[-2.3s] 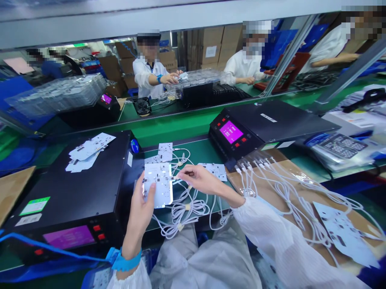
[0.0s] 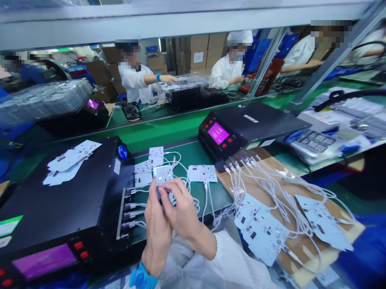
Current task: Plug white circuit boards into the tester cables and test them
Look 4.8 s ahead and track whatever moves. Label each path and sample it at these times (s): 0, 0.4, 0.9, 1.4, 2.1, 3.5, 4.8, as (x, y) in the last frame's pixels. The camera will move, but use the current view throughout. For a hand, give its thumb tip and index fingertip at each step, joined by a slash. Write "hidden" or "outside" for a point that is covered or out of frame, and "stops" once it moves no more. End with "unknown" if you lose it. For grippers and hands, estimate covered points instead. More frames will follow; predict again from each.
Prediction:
white circuit board: hidden hidden (136, 184) (127, 188) (132, 189) (141, 198) (140, 201)
white tester cable: hidden hidden hidden hidden (183, 192) (174, 199) (174, 203)
left hand: (166, 194)/(154, 179) (168, 188)/(151, 172) (153, 190)/(124, 179) (142, 192)/(112, 182) (143, 193)/(119, 183) (145, 192)/(126, 177) (143, 197)/(129, 180)
right hand: (163, 189)/(158, 190) (160, 183)/(155, 183) (168, 166)/(165, 168) (151, 181)/(152, 182) (188, 201)/(182, 198) (177, 196)/(174, 206) (180, 194)/(174, 199)

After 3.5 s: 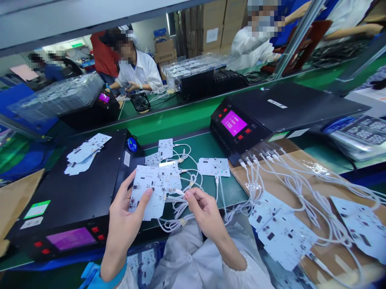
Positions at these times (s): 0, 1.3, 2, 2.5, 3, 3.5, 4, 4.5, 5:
white circuit board: (148, 191) (148, 194) (147, 192) (146, 191) (148, 190) (156, 188) (158, 188) (159, 187) (161, 186)
white tester cable: (183, 193) (182, 198) (185, 196) (183, 198) (179, 200) (181, 193) (181, 189) stops
left hand: (152, 186)/(135, 170) (150, 191)/(137, 173) (151, 188)/(137, 176) (150, 187)/(136, 176) (151, 188)/(141, 178) (157, 193)/(153, 191) (156, 197)/(155, 191) (154, 198)/(158, 191) (153, 199)/(159, 191)
right hand: (185, 191)/(183, 201) (188, 189)/(183, 194) (190, 189)/(190, 184) (190, 197)/(187, 185) (185, 209)/(179, 200) (161, 209)/(153, 203) (157, 206)/(149, 198) (155, 202)/(150, 199) (155, 201)/(150, 199)

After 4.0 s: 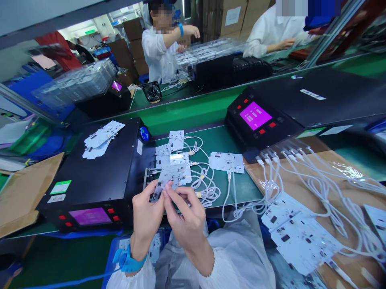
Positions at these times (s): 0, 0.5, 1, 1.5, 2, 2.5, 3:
white circuit board: (169, 178) (171, 177) (173, 177) (171, 179) (172, 181) (177, 171) (173, 178)
left hand: (168, 187)/(167, 181) (167, 187)/(170, 181) (165, 188)/(171, 181) (165, 185)/(164, 181) (166, 184)/(165, 180) (165, 184)/(159, 166) (113, 207)/(104, 188)
right hand: (170, 196)/(162, 187) (168, 191)/(164, 188) (167, 190)/(163, 188) (194, 184)/(190, 176) (199, 186)/(190, 180) (206, 182)/(197, 177) (197, 180)/(191, 180)

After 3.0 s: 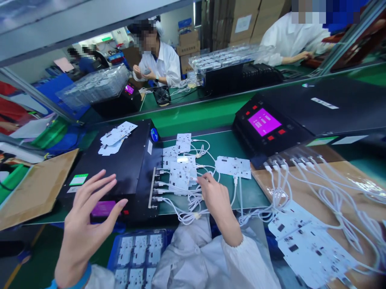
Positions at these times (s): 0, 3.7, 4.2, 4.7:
left hand: (126, 200)/(120, 181) (130, 138)/(114, 128) (130, 137)/(113, 126) (130, 135)/(116, 124)

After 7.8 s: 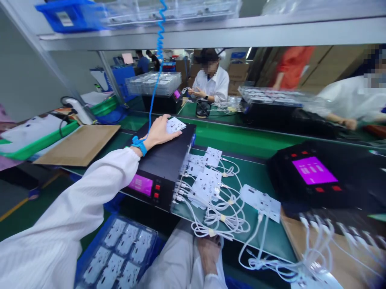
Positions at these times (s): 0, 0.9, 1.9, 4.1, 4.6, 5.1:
left hand: (179, 134)/(170, 118) (180, 135)/(172, 117) (166, 123)/(165, 113) (177, 125)/(177, 125) (173, 122)/(174, 122) (171, 118)/(173, 126)

